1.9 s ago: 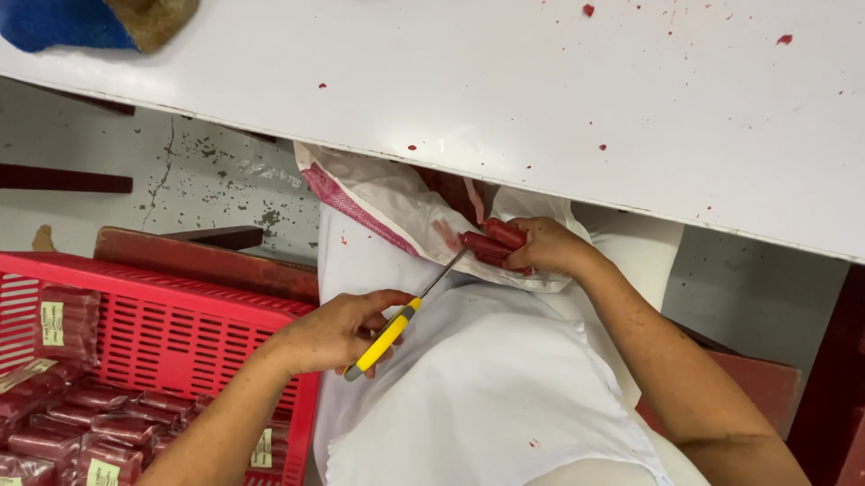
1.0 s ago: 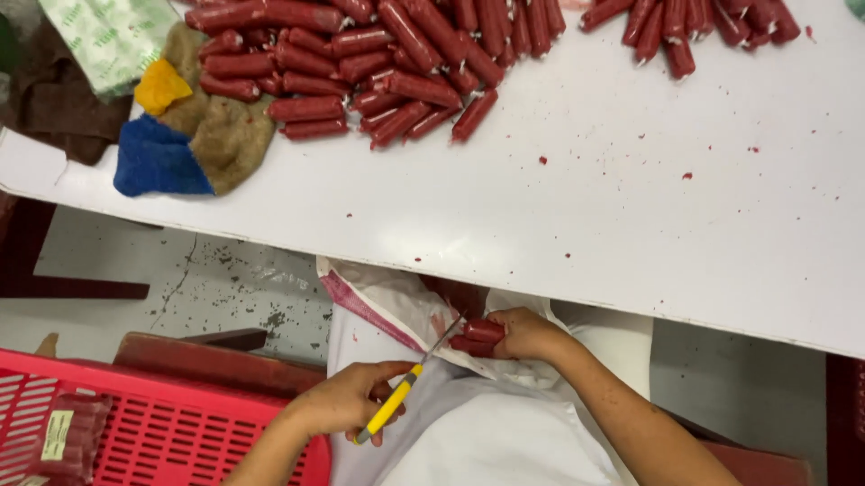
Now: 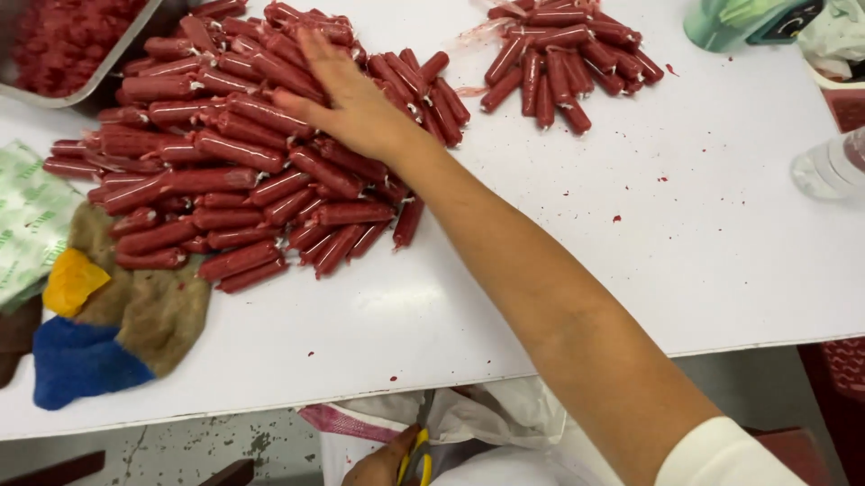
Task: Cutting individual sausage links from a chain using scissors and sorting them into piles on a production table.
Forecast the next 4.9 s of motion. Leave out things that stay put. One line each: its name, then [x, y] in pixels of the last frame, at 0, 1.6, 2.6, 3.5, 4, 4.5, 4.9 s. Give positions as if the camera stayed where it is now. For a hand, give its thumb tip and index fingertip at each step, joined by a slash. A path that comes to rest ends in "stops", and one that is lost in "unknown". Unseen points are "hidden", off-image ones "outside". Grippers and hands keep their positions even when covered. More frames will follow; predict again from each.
yellow-handled scissors: [420, 435] [421, 433] [358, 338] stops
single red sausage link: hidden [584, 74] [610, 334] [544, 377] [533, 411] [557, 443] [534, 389]
left hand: [427, 475]/[417, 421] outside/[416, 424] [645, 286]/[647, 262] [522, 443]/[535, 450] [564, 425]/[583, 440] [567, 410]/[550, 407] [561, 428]/[539, 367]
right hand: [277, 100]/[298, 29] [569, 102]/[569, 80] [572, 330]/[573, 326] [546, 440]/[537, 432] [577, 400]/[584, 395] [573, 423]/[583, 419] [548, 392]/[539, 387]

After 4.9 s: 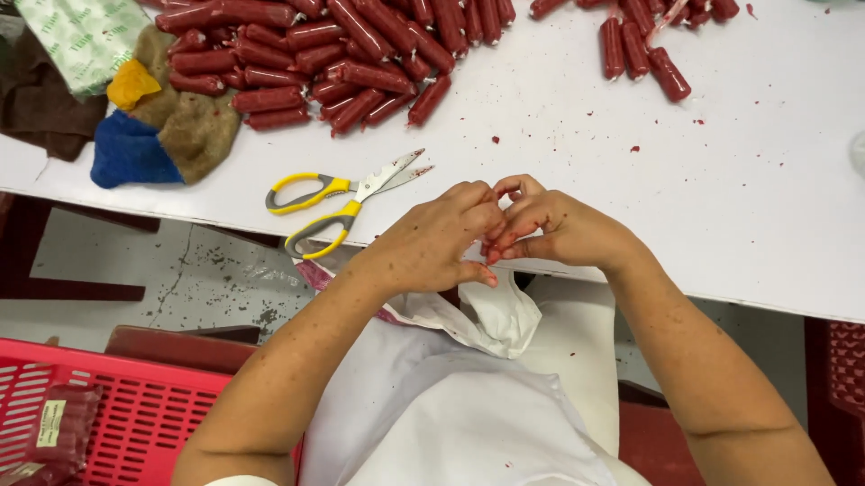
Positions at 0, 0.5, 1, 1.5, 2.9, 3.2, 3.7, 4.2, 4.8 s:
yellow-handled scissors: [349, 200] [349, 200] [349, 200] [349, 200] [344, 200] [351, 195] [346, 196] [348, 199] [334, 245]
single red sausage link: [484, 254] [497, 238] [488, 275] [589, 207] hidden hidden hidden hidden hidden
bunch of red sausages: hidden hidden hidden hidden [652, 98] [633, 98] [683, 71] [694, 94] [660, 170]
left hand: [497, 288]/[492, 234] [478, 255]/[459, 216] [493, 281]/[498, 271] [475, 200]/[470, 124] [320, 223]/[320, 193] [326, 225]/[327, 196] [320, 230]/[320, 187] [321, 242]/[328, 181] [314, 325]/[322, 247]
right hand: [496, 262]/[490, 256] [476, 244]/[498, 219] [476, 279]/[462, 256] [565, 217]/[566, 167] [667, 126]/[660, 80] [641, 122]/[642, 85] [690, 85]/[697, 55] [680, 127]/[694, 67] [643, 206]/[636, 155]

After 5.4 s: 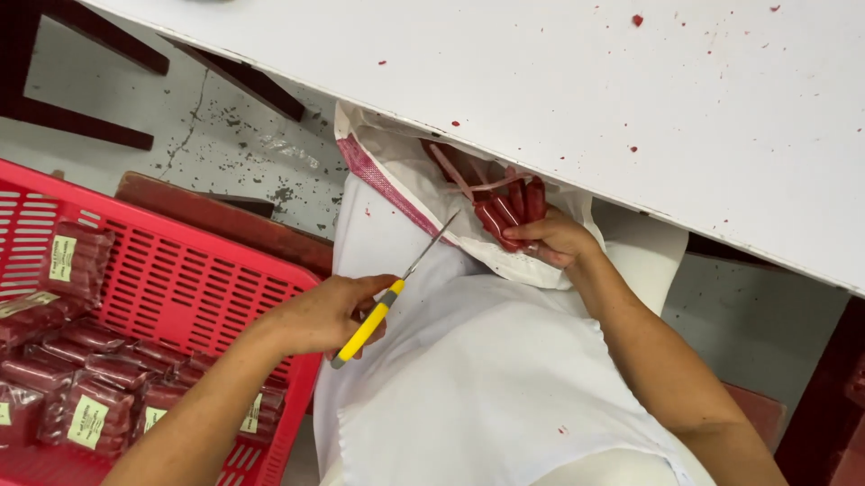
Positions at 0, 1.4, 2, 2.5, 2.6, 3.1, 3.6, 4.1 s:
yellow-handled scissors: [395, 289] [443, 249] [447, 241] [450, 252] [459, 244] [440, 255] [458, 240] [423, 216]
bunch of red sausages: [511, 211] [507, 230] [507, 230] [505, 232] [504, 232] [504, 234] [500, 236] [519, 225]
left hand: [383, 336]/[393, 286] [413, 284]/[432, 245] [427, 285]/[437, 243] [431, 295]/[446, 252] [442, 288]/[457, 244] [428, 296]/[441, 257] [446, 281]/[457, 244] [414, 257]/[421, 212]
right hand: [492, 230]/[504, 212] [502, 256]/[500, 220] [492, 255]/[488, 218] [497, 259]/[493, 224] [497, 260]/[493, 226] [499, 262]/[495, 222] [495, 266]/[491, 222] [523, 254]/[508, 199]

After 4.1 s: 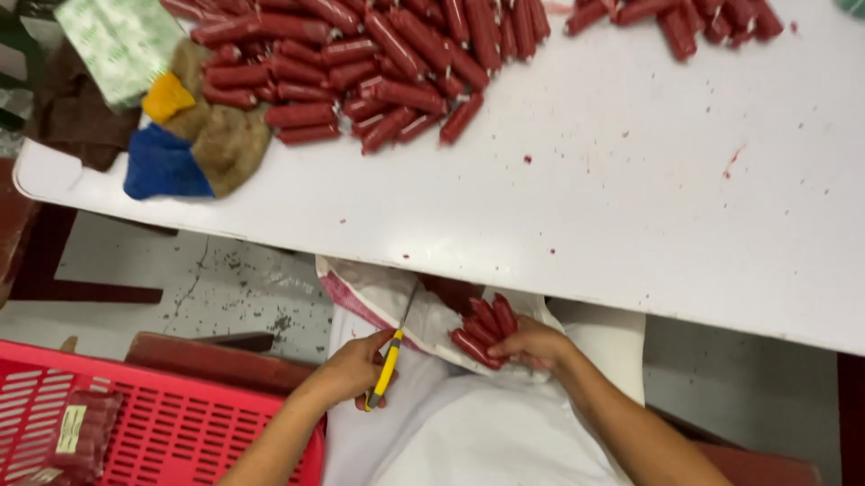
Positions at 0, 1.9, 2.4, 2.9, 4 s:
yellow-handled scissors: [396, 340] [392, 337] [398, 320] [395, 322] [390, 330]
bunch of red sausages: hidden [704, 103] [697, 121] [693, 165] [715, 107]
left hand: [393, 380]/[397, 334] [400, 325]/[408, 352] [398, 346]/[398, 314] [395, 348]/[395, 317] [384, 357]/[392, 319]
right hand: [492, 359]/[473, 308] [689, 145]/[689, 103] [684, 135]/[686, 106] [685, 193]/[697, 182] [702, 129]/[707, 97]

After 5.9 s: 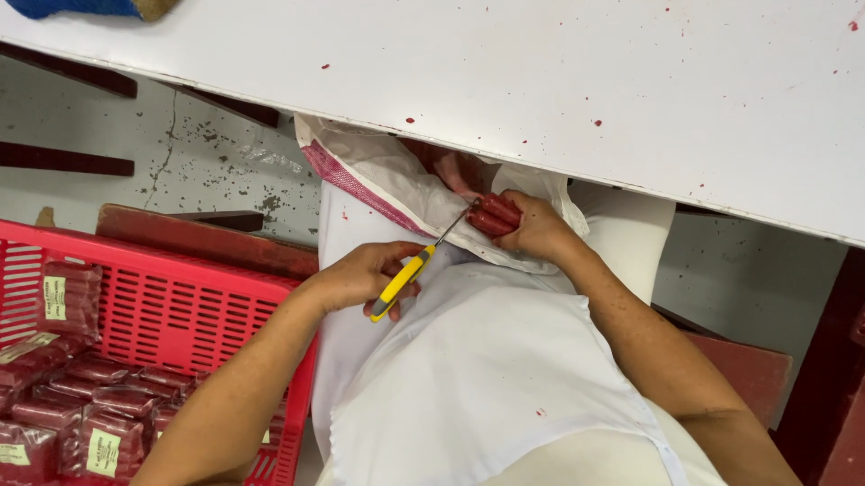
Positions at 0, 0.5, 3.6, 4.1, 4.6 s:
yellow-handled scissors: [426, 254] [427, 247] hidden hidden [403, 202]
right hand: [495, 246]/[496, 213] [500, 242]/[499, 212] outside outside outside

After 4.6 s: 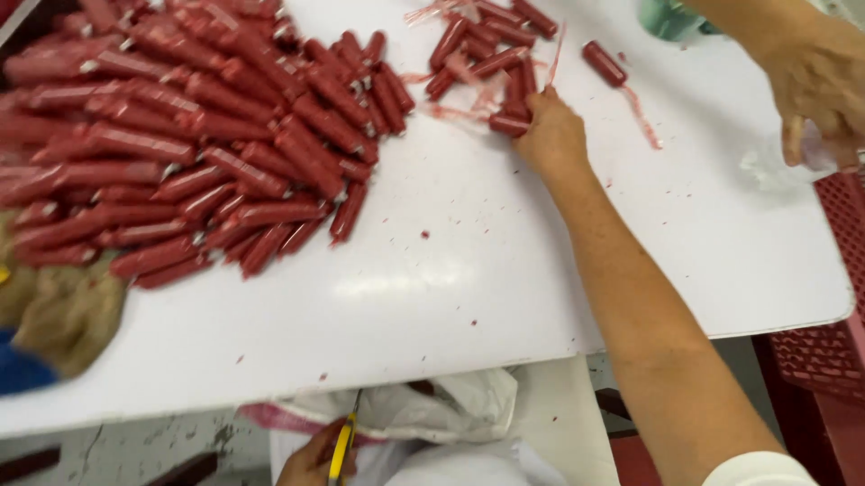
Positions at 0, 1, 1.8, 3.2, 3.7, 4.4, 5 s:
yellow-handled scissors: [349, 425] outside outside outside [367, 478] [381, 467] [342, 453]
bunch of red sausages: [514, 119] [440, 427] [433, 396] [430, 395] [427, 402] [421, 388] [430, 394]
left hand: [352, 461]/[345, 418] outside outside outside/[361, 485] outside/[368, 471] outside/[383, 461] outside/[340, 451]
right hand: [517, 130]/[524, 115] [433, 464]/[433, 430] [433, 429]/[433, 392] [443, 429]/[435, 387] [432, 423]/[430, 393] [432, 403]/[436, 397] [440, 425]/[434, 388]

